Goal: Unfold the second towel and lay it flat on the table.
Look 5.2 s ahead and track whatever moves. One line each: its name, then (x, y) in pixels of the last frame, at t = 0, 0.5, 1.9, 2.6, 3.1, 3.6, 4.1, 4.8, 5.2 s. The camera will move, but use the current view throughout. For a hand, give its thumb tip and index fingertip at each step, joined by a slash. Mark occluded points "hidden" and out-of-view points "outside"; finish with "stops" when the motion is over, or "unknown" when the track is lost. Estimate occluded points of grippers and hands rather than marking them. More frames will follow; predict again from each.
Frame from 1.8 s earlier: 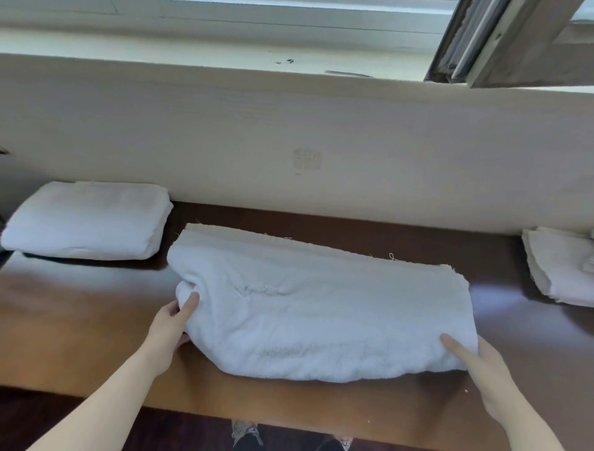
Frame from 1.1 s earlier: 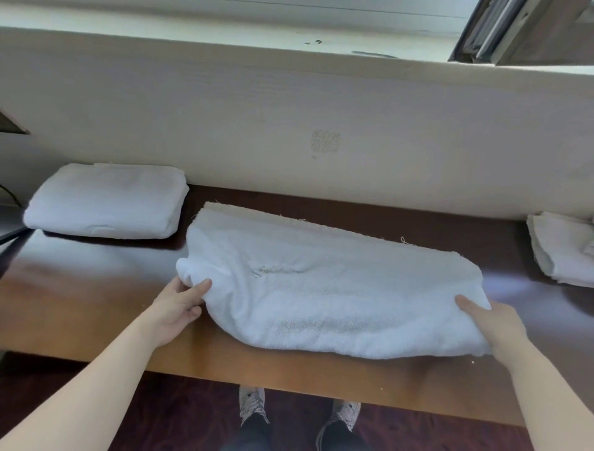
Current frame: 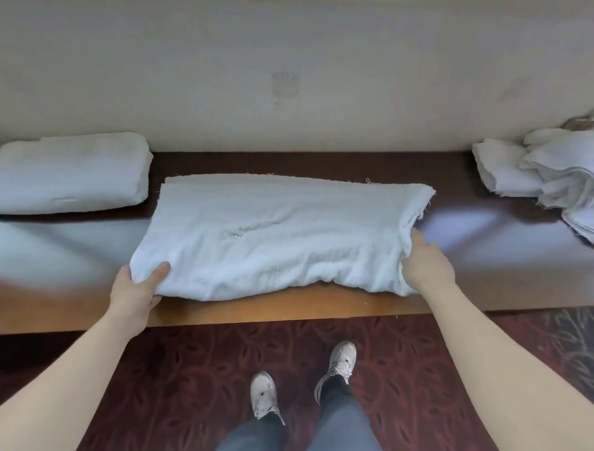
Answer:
white towel with a frayed patch: (281, 235) (288, 235) (305, 258) (297, 251) (303, 251) (316, 238) (310, 237) (290, 238) (286, 230)
left hand: (167, 261)/(155, 257) (156, 271)/(147, 272) (282, 228)/(273, 203) (328, 167)/(319, 171) (260, 182)/(241, 190) (231, 164)/(207, 179) (230, 152)/(210, 165) (324, 182)/(320, 167) (372, 183)/(366, 163)
right hand: (407, 259)/(412, 230) (437, 250)/(441, 243) (357, 225)/(368, 205) (381, 179)/(386, 162) (395, 165)/(394, 167) (398, 157)/(401, 165) (364, 162)/(367, 157) (372, 163)/(374, 156) (407, 170)/(418, 159)

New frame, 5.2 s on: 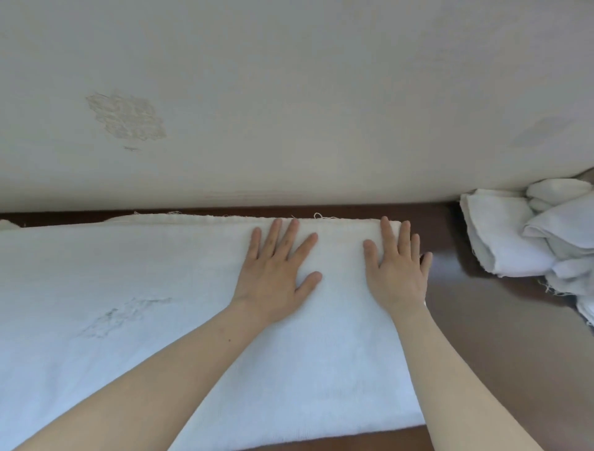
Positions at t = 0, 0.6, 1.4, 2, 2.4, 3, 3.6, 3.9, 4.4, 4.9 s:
white towel with a frayed patch: (190, 325) (190, 325) (190, 325) (216, 303) (188, 314) (151, 332) (134, 326) (100, 327) (102, 331) (85, 338)
left hand: (317, 271)/(310, 231) (364, 275)/(355, 237) (398, 249)/(392, 215) (422, 250)/(394, 244) (417, 242)/(385, 243) (315, 254)/(266, 206) (35, 228)/(15, 208) outside outside (26, 268)/(36, 227)
right hand: (371, 243)/(387, 220) (389, 261)/(400, 236) (415, 331)/(435, 299) (418, 339)/(434, 315) (417, 331)/(423, 355) (281, 385)/(300, 365) outside outside outside (48, 310)/(81, 266)

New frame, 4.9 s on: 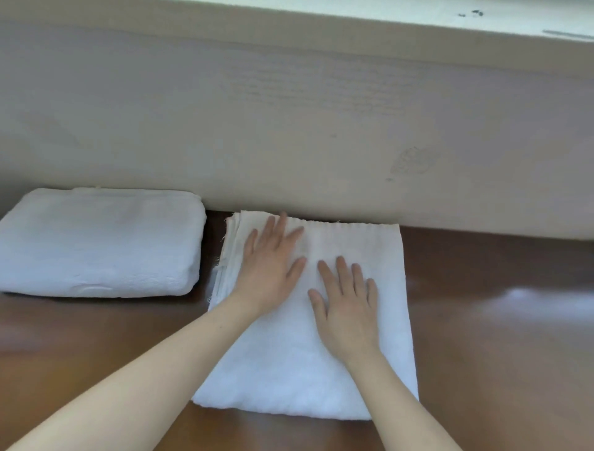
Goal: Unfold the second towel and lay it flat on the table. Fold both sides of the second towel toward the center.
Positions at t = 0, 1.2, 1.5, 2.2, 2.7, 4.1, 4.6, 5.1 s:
white towel with a frayed patch: (311, 314) (312, 314) (312, 314) (313, 315) (312, 313) (326, 268) (323, 255) (322, 259)
left hand: (302, 256)/(298, 227) (272, 301)/(263, 263) (289, 352)/(291, 312) (271, 410)/(289, 383) (292, 381)/(287, 351) (308, 241)/(274, 238) (307, 210)/(269, 223) (302, 206)/(276, 223)
right hand: (316, 289)/(325, 260) (338, 322)/(356, 286) (327, 347)/(336, 308) (350, 415)/(335, 376) (342, 382)/(338, 373) (382, 238)/(381, 238) (371, 220)/(376, 221) (372, 218)/(381, 226)

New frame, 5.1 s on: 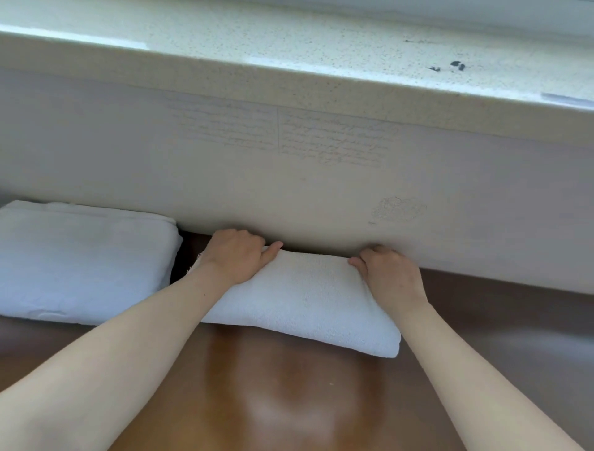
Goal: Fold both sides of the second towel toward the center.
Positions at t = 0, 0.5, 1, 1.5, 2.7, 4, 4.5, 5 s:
white towel with a frayed patch: (299, 296) (291, 296) (288, 298) (295, 297) (290, 335) (26, 248) (43, 243) (4, 251)
left hand: (280, 239)/(251, 255) (270, 237)/(256, 244) (287, 293)/(286, 255) (273, 267)/(271, 251) (228, 275)/(217, 295) outside outside outside
right hand: (357, 257)/(367, 266) (303, 274)/(310, 253) (309, 283)/(314, 255) (358, 284)/(354, 259) (375, 309)/(376, 323) (116, 208)/(149, 234) (129, 204)/(170, 235) (121, 210)/(163, 235)

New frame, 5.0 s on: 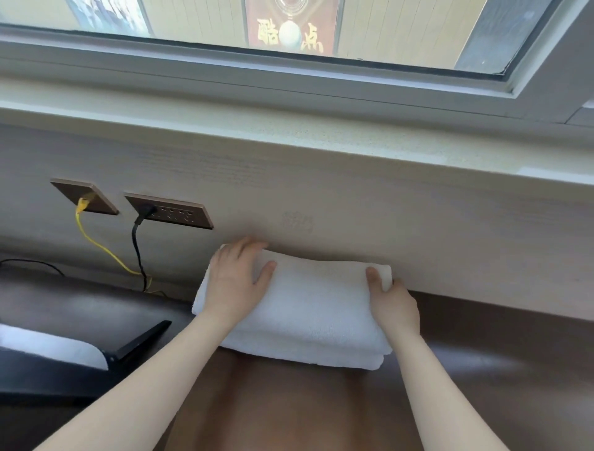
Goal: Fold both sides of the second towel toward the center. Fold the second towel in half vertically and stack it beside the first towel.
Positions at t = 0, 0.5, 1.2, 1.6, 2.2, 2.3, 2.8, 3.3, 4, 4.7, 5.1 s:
left hand: (271, 260)/(262, 245) (302, 296)/(297, 271) (301, 267)/(293, 259) (294, 260)/(293, 259) (295, 288)/(288, 257) (280, 283)/(273, 254) (323, 303)/(319, 269) outside/(565, 369) unknown
right hand: (374, 266)/(384, 286) (375, 284)/(380, 289) (330, 288)/(336, 264) (333, 289)/(335, 264) (318, 298)/(327, 268) (317, 299)/(327, 268) (360, 309)/(374, 275) outside unknown

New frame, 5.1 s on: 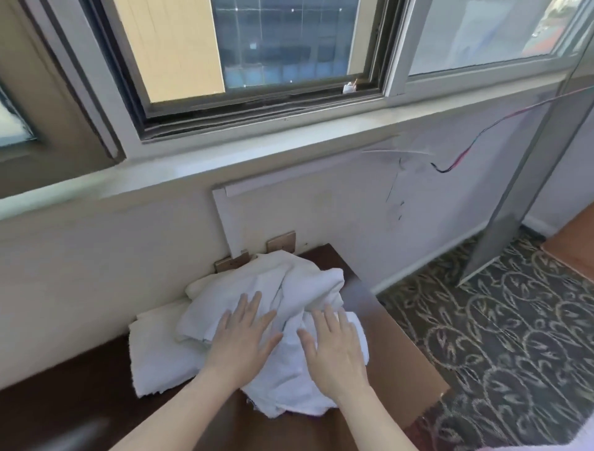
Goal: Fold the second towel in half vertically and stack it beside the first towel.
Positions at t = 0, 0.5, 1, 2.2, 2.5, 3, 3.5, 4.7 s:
crumpled white towel: (278, 325) (278, 325) (260, 323) outside outside outside outside outside
left hand: (280, 330)/(275, 303) (261, 317)/(265, 301) (184, 301)/(194, 294) unknown
right hand: (305, 329)/(313, 300) (289, 278)/(306, 289) (262, 234)/(277, 267) outside outside outside outside outside

